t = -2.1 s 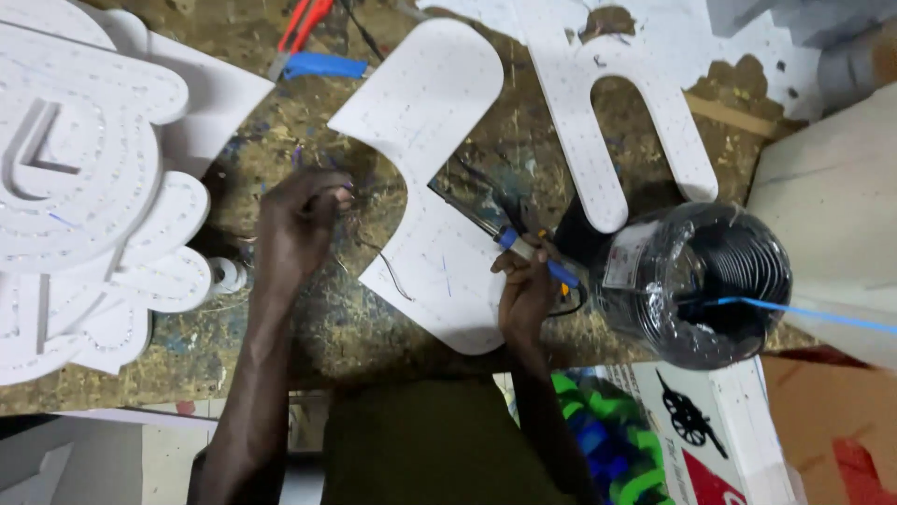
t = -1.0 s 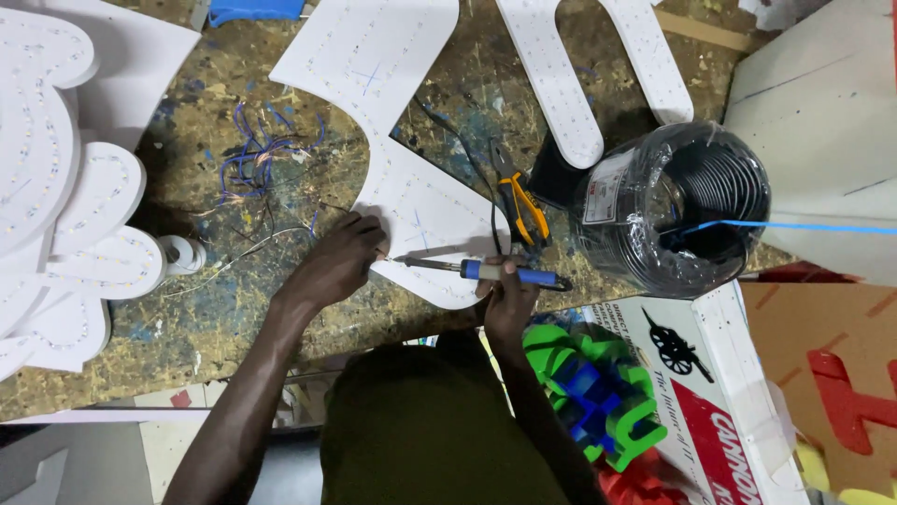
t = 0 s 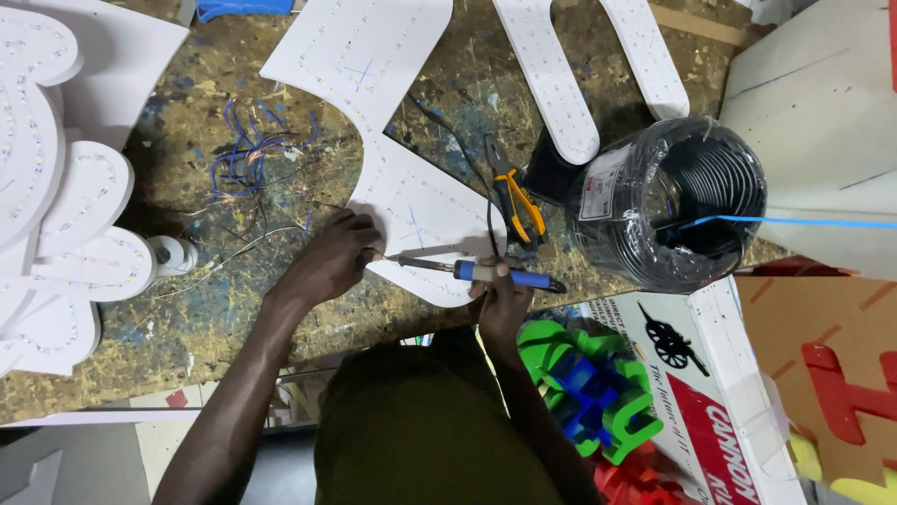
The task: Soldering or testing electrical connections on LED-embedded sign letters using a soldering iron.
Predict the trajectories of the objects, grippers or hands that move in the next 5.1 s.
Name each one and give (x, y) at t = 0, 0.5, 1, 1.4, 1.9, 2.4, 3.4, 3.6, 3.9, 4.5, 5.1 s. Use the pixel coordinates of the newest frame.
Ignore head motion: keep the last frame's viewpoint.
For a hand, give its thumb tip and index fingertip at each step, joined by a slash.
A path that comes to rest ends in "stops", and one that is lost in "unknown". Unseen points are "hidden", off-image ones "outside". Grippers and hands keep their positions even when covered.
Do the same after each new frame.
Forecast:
blue-handled soldering iron: (469, 271) (469, 269) (467, 268) (469, 267) (481, 262) (496, 258) (499, 258) (496, 256) (499, 257) (500, 246) (471, 158)
short purple wire: (377, 255) (377, 253) (376, 252) (378, 251) (378, 248) (370, 249) (355, 250) stops
left hand: (372, 255)/(381, 250) (375, 258)/(377, 253) (376, 257)/(380, 249) (377, 261)/(378, 253) (377, 260)/(377, 257) (366, 260)/(373, 253) (307, 254)/(323, 219) (280, 242)/(293, 207) (340, 270)/(331, 286) (387, 269)/(333, 245) (409, 278)/(369, 264)
right hand: (501, 267)/(486, 261) (501, 265)/(486, 259) (498, 262)/(483, 259) (501, 265)/(486, 261) (516, 260)/(500, 256) (532, 259)/(514, 262) (533, 262)/(513, 254) (537, 257)/(517, 248) (537, 257)/(517, 248) (535, 239)/(520, 271) (500, 181)/(470, 153)

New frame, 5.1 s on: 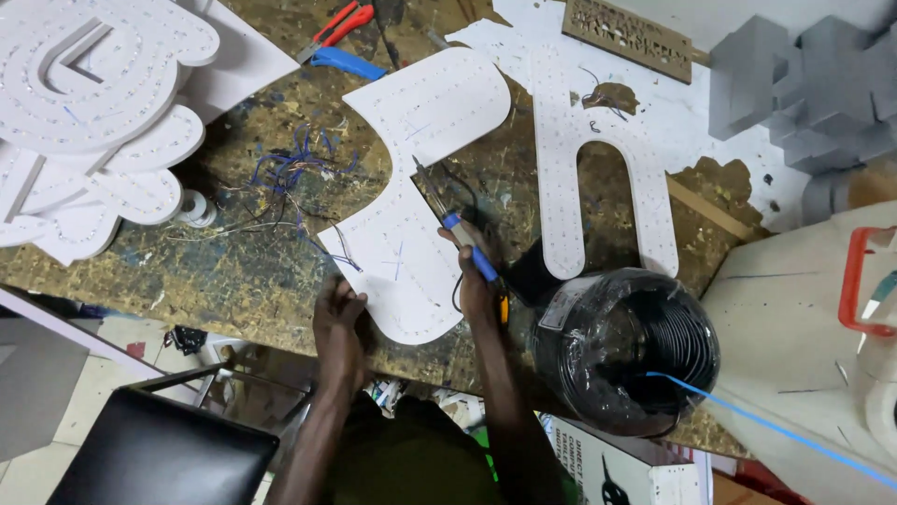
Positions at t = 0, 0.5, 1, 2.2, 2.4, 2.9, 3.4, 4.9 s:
blue-handled soldering iron: (454, 224) (497, 218) (557, 256) (526, 253) (460, 261) (357, 241) (264, 172) (433, 255)
white angled LED sign letter: (406, 180) (399, 163) (412, 45) (588, 151) stops
white LED letter a: (105, 63) (105, 63) (105, 63) (105, 63) (105, 63) (105, 63) (67, 46) (403, 230)
short purple wire: (343, 260) (328, 247) (354, 181) (534, 179) stops
left hand: (360, 298)/(337, 275) (371, 291)/(365, 261) (416, 222)/(400, 182) (495, 251)/(512, 238) (439, 262)/(445, 252) (310, 253)/(320, 249) (165, 147)/(151, 118) (386, 344)/(405, 299)
right hand: (467, 250)/(458, 223) (508, 245)/(506, 223) (542, 297)/(560, 274) (505, 284)/(514, 263) (449, 294)/(449, 274) (333, 288)/(343, 256) (235, 227)/(253, 191) (407, 289)/(413, 273)

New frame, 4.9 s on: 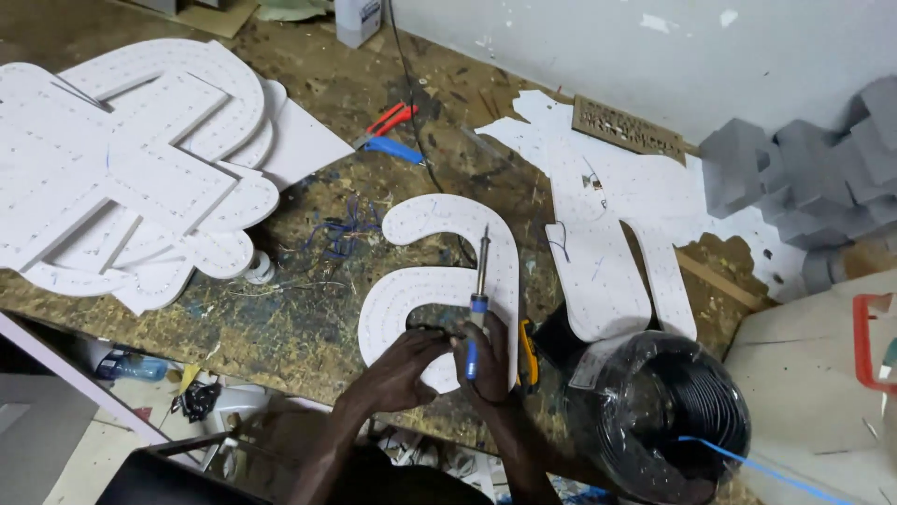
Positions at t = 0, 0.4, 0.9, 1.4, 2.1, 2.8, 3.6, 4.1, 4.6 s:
blue-handled soldering iron: (478, 306) (489, 296) (498, 280) (508, 277) (490, 269) (471, 275) (478, 287) (418, 275) (417, 267)
white LED letter a: (446, 285) (430, 275) (421, 261) (424, 260) (409, 250) (366, 244) (412, 291) (376, 289) (369, 277)
bunch of blue and purple wire scraps: (346, 231) (346, 231) (300, 198) (290, 199) stops
thin solder wire: (311, 289) (311, 289) hidden hidden hidden hidden hidden hidden (311, 256)
left hand: (432, 393)/(449, 349) (399, 287)/(403, 265) (335, 219)/(336, 193) (367, 242)/(368, 234) (323, 253)/(319, 255) (335, 268)/(332, 256) (390, 307)/(384, 286) (314, 265)/(295, 258) (320, 272)/(323, 266)
right hand: (454, 338)/(460, 323) (458, 327)/(471, 307) (465, 314)/(476, 288) (467, 312)/(486, 283) (453, 305)/(465, 272) (445, 300)/(453, 281) (469, 319)/(466, 302) (411, 307)/(407, 289) (414, 276)/(416, 273)

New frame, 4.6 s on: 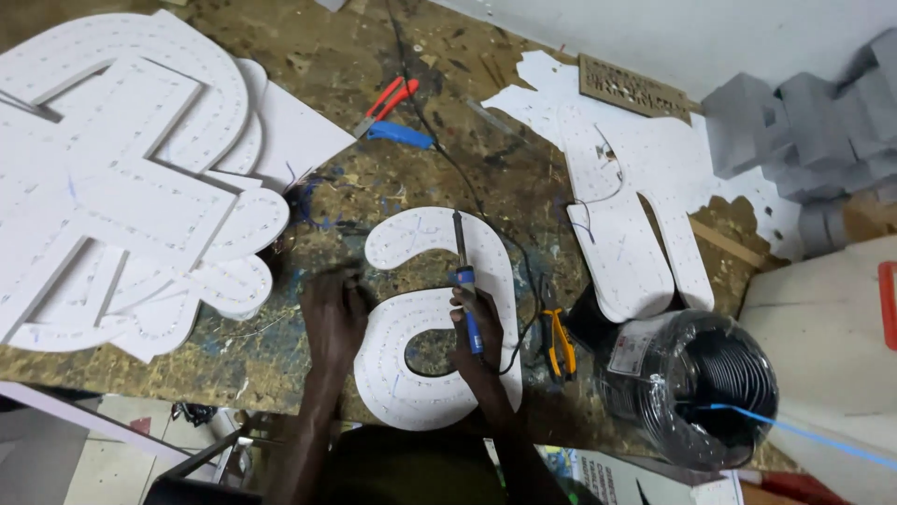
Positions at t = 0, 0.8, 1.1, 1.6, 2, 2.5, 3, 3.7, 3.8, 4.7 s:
blue-handled soldering iron: (465, 278) (475, 298) (484, 296) (478, 282) (465, 257) (465, 260) (483, 272) (483, 257) (482, 257) (511, 260)
thin solder wire: (343, 269) (446, 319) (358, 326) (372, 262) (363, 243) (362, 243) (456, 280) (389, 250) (387, 249) (427, 239)
left hand: (356, 287)/(358, 280) (439, 329)/(451, 321) (430, 328)/(438, 320) (379, 260)/(374, 252) (367, 250)/(371, 237) (366, 252)/(366, 238) (456, 293)/(460, 285) (384, 246)/(382, 252) (384, 243)/(377, 250) (427, 232)/(423, 234)
right hand: (465, 289)/(463, 283) (471, 325)/(459, 325) (486, 323)/(470, 324) (471, 306)/(460, 305) (453, 284)/(444, 279) (451, 285)/(445, 276) (472, 289)/(470, 294) (476, 284)/(471, 267) (477, 285)/(470, 268) (528, 279)/(525, 260)

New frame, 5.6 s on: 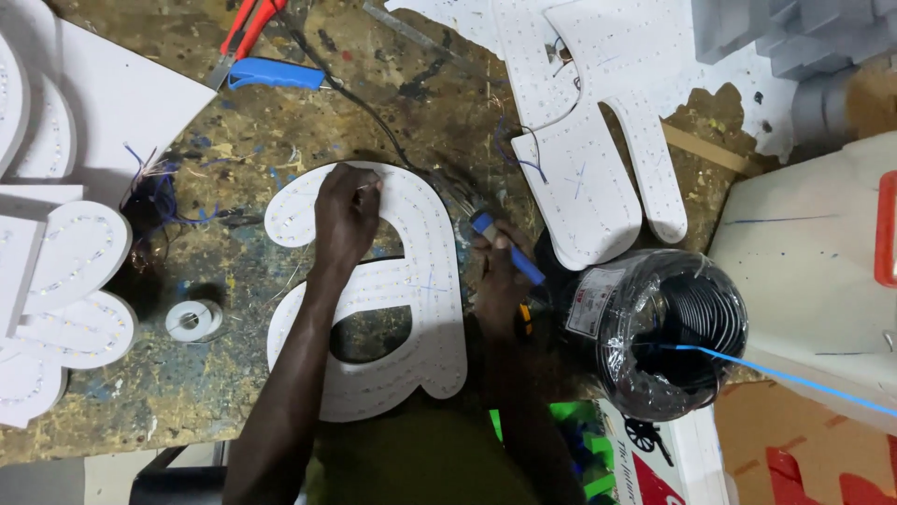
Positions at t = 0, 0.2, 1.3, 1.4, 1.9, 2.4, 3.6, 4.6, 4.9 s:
blue-handled soldering iron: (484, 224) (492, 237) (501, 243) (498, 242) (487, 234) stops
thin solder wire: (376, 185) (381, 195) (403, 194) (406, 189) (405, 196) (410, 194) stops
left hand: (376, 182)/(379, 184) (377, 198)/(382, 193) (400, 192)/(405, 195) (402, 191)/(407, 193) (398, 202)/(407, 200) (405, 196)/(411, 201) (407, 197)/(411, 200) (408, 193)/(412, 194) (411, 190)/(415, 193)
right hand: (504, 237)/(501, 221) (516, 241)/(510, 233) (531, 250)/(521, 250) (526, 247)/(515, 249) (509, 240)/(502, 239) (504, 240)/(501, 236) stops

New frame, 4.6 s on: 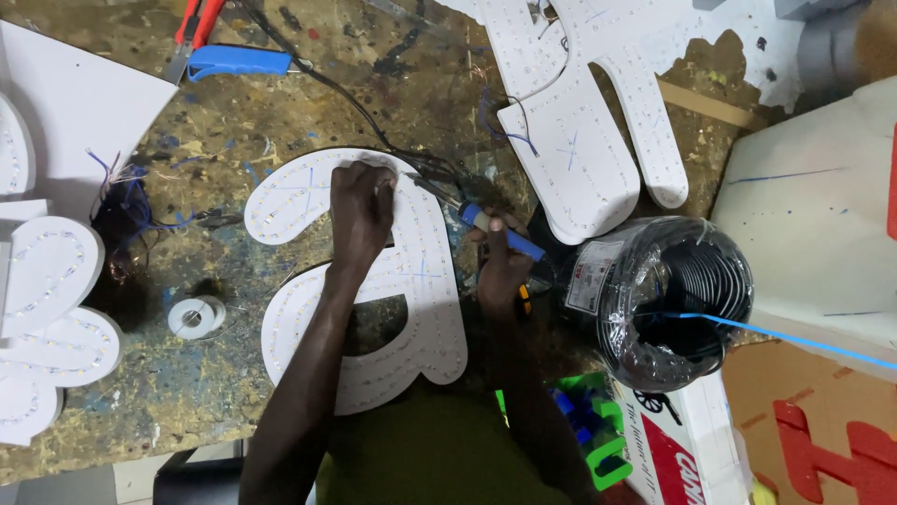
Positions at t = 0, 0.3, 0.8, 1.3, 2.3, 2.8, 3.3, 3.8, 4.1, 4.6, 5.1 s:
blue-handled soldering iron: (474, 215) (473, 214) (475, 214) (476, 214) (476, 216) (483, 218) (434, 235) (402, 239) (401, 238) (425, 229) (485, 218)
thin solder wire: (394, 177) (394, 176) (396, 176) (398, 175) (399, 178) (380, 183) (328, 258) (280, 285) (208, 271) (215, 309) (221, 345)
short dark wire: hidden hidden hidden hidden hidden hidden hidden hidden hidden (99, 178) (359, 267)
left hand: (390, 181)/(394, 182) (393, 179)/(396, 181) (394, 178)/(399, 181) (395, 179)/(398, 181) (395, 183)/(396, 185) (380, 181)/(384, 183) (328, 254)/(334, 251) (280, 276)/(287, 272) (206, 263)/(221, 271) (164, 208)/(145, 195) (355, 235)/(359, 228)
right hand: (496, 220)/(488, 210) (496, 220)/(488, 214) (500, 220)/(488, 214) (499, 219)/(488, 214) (503, 221)/(491, 214) (512, 223)/(500, 217) (467, 237)/(450, 235) (439, 239)/(417, 227) (438, 236)/(414, 229) (463, 229)/(436, 221) (522, 228)/(498, 220)

